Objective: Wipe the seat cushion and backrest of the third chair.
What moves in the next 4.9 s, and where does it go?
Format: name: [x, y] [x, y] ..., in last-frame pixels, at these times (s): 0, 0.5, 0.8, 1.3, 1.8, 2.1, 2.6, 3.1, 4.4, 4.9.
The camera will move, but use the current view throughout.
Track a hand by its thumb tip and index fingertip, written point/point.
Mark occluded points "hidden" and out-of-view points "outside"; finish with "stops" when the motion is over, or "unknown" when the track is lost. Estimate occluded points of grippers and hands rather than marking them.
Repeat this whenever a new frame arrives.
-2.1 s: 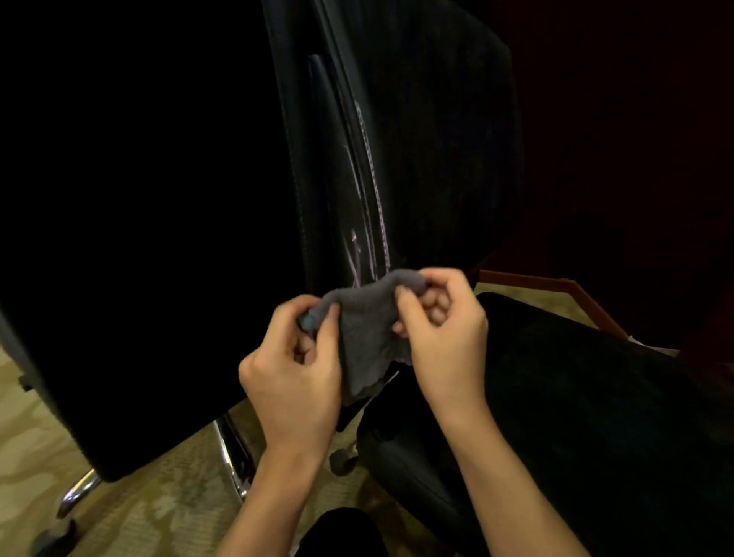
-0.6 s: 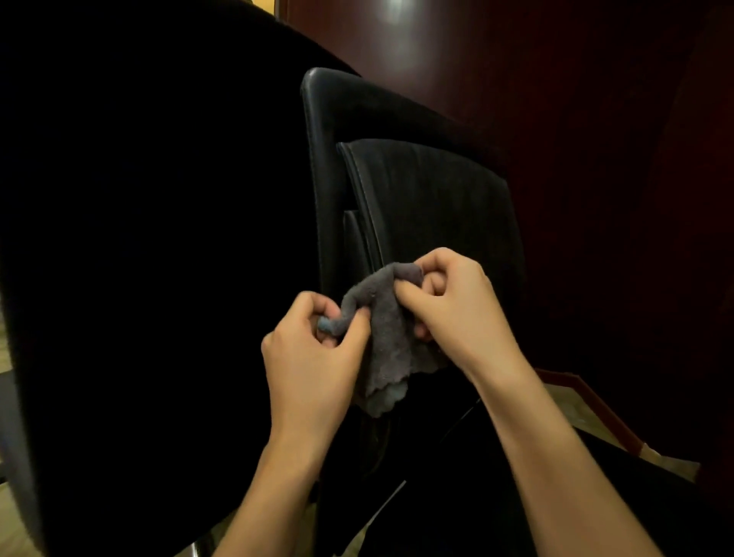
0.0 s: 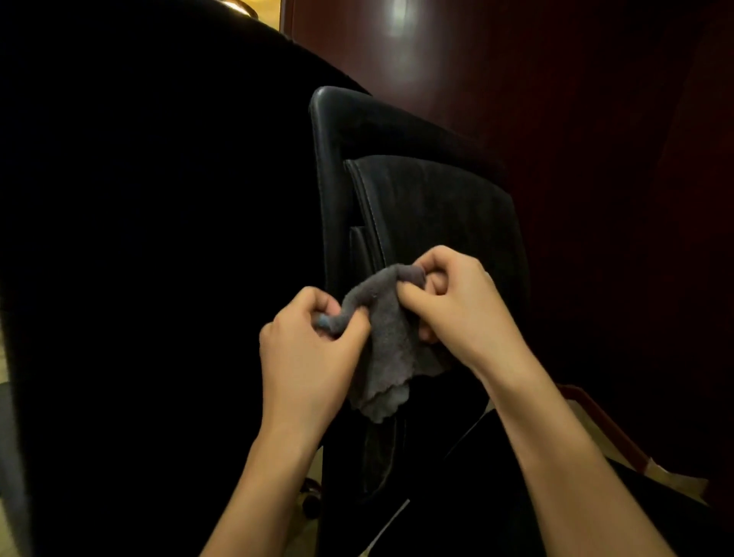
gray cleaning rag: [387, 331] [381, 304] [394, 342] [389, 342] [391, 343] [387, 260] [392, 306] [398, 393] [388, 358] [390, 435]
left hand: [363, 306]/[338, 326] [353, 285]/[331, 303] [370, 320]/[349, 336] [368, 332]/[354, 321] [376, 320]/[359, 322] [369, 237]/[351, 242] [379, 286]/[362, 298] [387, 370]/[368, 384] [359, 337]/[351, 342] [373, 421]/[365, 427]
right hand: [399, 288]/[406, 288] [390, 260]/[399, 259] [408, 302]/[417, 304] [405, 318]/[414, 321] [401, 316]/[412, 323] [387, 229]/[401, 230] [395, 268]/[409, 269] [402, 364]/[413, 363] [409, 329]/[418, 330] [401, 416]/[411, 416]

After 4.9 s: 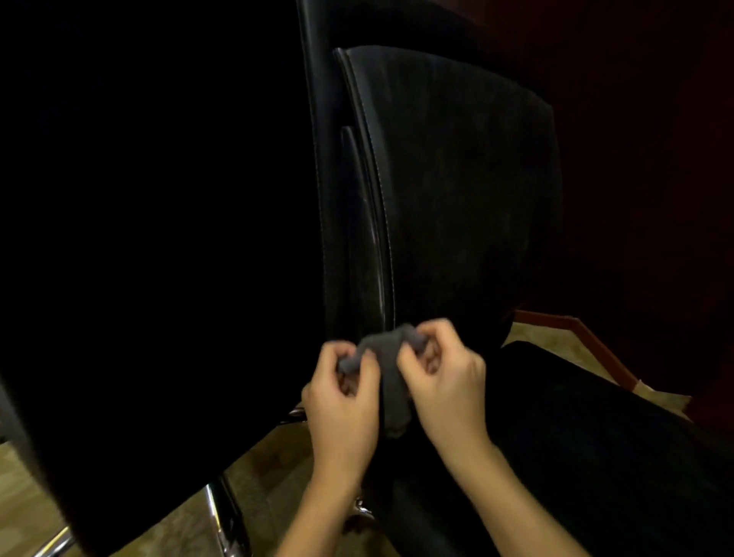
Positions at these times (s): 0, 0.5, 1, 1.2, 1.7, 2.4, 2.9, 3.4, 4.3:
gray cleaning rag: [388, 365] [381, 386] [368, 400] [378, 386] [375, 390] [364, 220] [365, 299] [359, 258] [366, 311]
left hand: [369, 352]/[361, 358] [362, 390]/[361, 394] [358, 402]/[355, 397] [358, 380]/[353, 369] [361, 387]/[355, 382] [335, 209]/[321, 219] [351, 283]/[336, 286] [317, 249]/[308, 299] [341, 309]/[324, 327]
right hand: [399, 346]/[410, 346] [392, 384]/[397, 380] [383, 405]/[389, 402] [399, 380]/[407, 377] [393, 387]/[399, 382] [357, 157]/[381, 153] [366, 257]/[381, 253] [342, 150]/[367, 140] [367, 237]/[391, 237]

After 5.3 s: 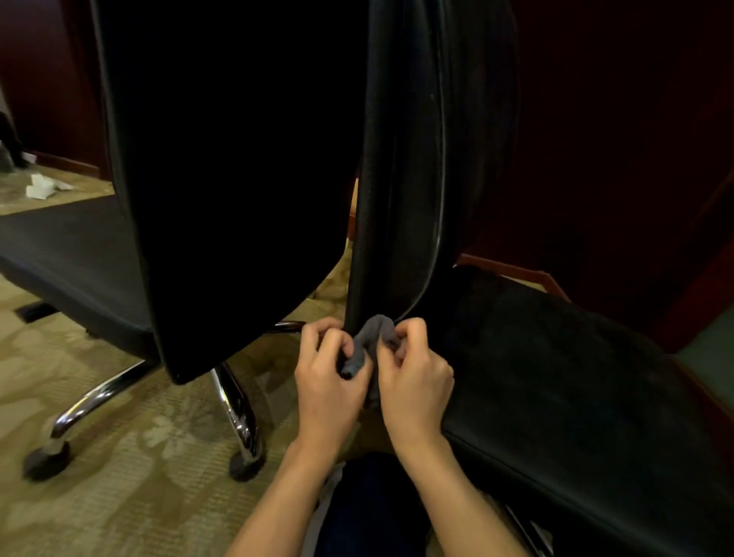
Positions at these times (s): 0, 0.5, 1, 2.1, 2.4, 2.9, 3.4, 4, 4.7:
gray cleaning rag: [372, 339] [401, 328] [381, 337] [424, 241] [431, 175] [419, 207] [418, 224] [413, 227] [383, 299]
left hand: [361, 354]/[349, 356] [386, 324]/[365, 335] [365, 351]/[352, 357] [404, 252]/[387, 245] [396, 171]/[372, 187] [383, 199]/[358, 215] [398, 225]/[379, 240] [386, 229]/[377, 248] [358, 296]/[337, 312]
right hand: [381, 337]/[395, 339] [420, 312]/[438, 315] [398, 331]/[415, 336] [434, 225]/[459, 214] [445, 103]/[470, 88] [441, 149]/[462, 143] [434, 209]/[455, 202] [430, 211]/[449, 205] [399, 302]/[417, 303]

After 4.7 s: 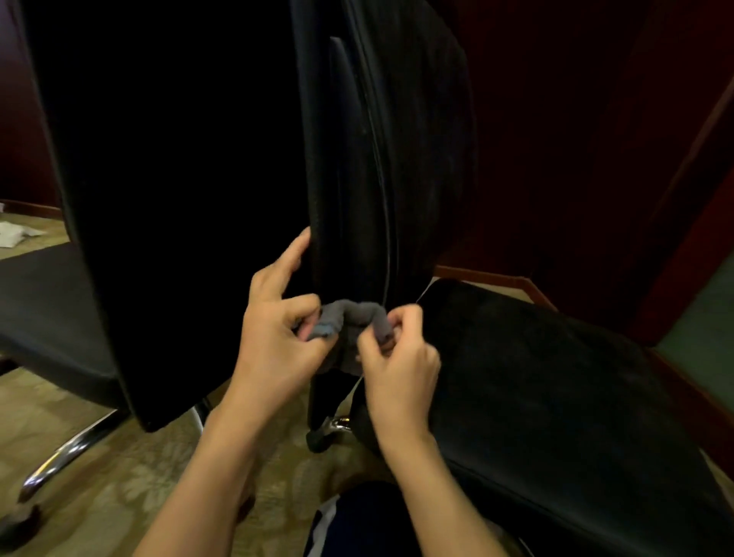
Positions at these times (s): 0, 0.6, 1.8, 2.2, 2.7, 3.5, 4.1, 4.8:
gray cleaning rag: [349, 325] [336, 337] [353, 356] [347, 369] [346, 351] [368, 191] [354, 219] [350, 81]
left hand: [325, 324]/[302, 343] [320, 328]/[298, 350] [339, 365]/[323, 395] [328, 378]/[313, 407] [321, 352]/[306, 380] [346, 169]/[292, 120] [339, 221]/[299, 164] [331, 49]/[303, 62]
right hand: [365, 327]/[382, 327] [356, 331]/[366, 338] [364, 353]/[376, 363] [346, 371]/[360, 376] [360, 346]/[374, 355] [395, 177]/[412, 182] [369, 209]/[385, 205] [359, 11]/[376, 12]

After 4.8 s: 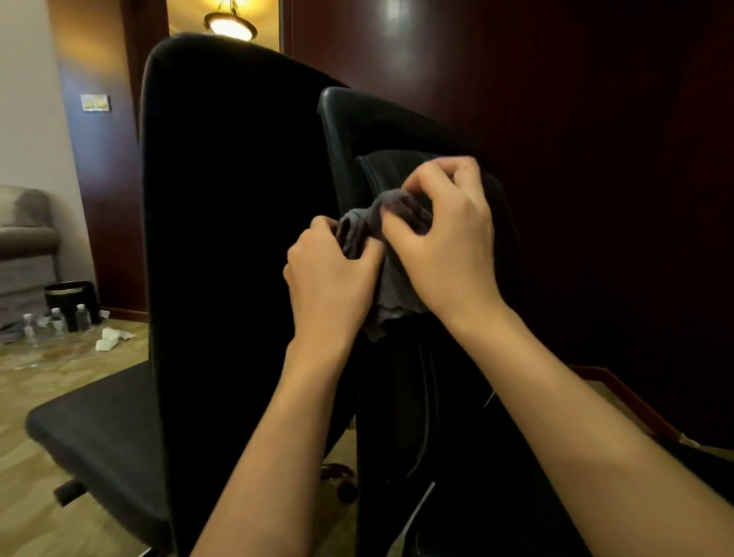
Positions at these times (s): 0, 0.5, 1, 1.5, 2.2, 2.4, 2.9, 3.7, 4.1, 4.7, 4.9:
gray cleaning rag: [387, 253] [388, 307] [384, 214] [386, 222] [458, 290] [482, 264] [506, 216] [546, 292] [502, 267] [487, 428] [488, 481]
left hand: [370, 228]/[347, 238] [378, 310]/[339, 273] [354, 177]/[337, 181] [360, 191]/[341, 194] [444, 258]/[429, 253] [472, 233]/[465, 226] [492, 195]/[483, 195] [538, 273]/[535, 271] [488, 252]/[485, 250] [481, 446]/[465, 442] outside/[498, 519]
right hand: [391, 208]/[406, 206] [402, 315]/[415, 308] [398, 167]/[417, 168] [401, 187]/[414, 190] [470, 265]/[478, 274] [495, 245]/[498, 245] [524, 198]/[523, 198] [554, 292]/[558, 291] [513, 264]/[517, 263] [500, 423]/[498, 413] [528, 496]/[506, 483]

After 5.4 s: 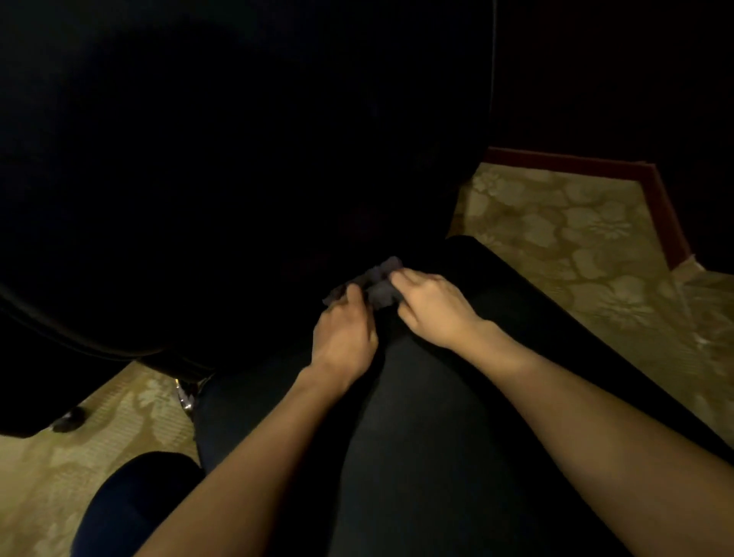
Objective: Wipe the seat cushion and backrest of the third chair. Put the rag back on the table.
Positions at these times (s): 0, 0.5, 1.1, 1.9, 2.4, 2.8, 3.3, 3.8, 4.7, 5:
gray cleaning rag: [373, 286] [447, 259] [510, 415] outside hidden hidden hidden hidden hidden hidden
left hand: [365, 308]/[358, 298] [433, 270]/[424, 263] [490, 448]/[493, 431] outside unknown
right hand: [405, 305]/[399, 286] [468, 281]/[470, 270] [524, 478]/[529, 462] unknown

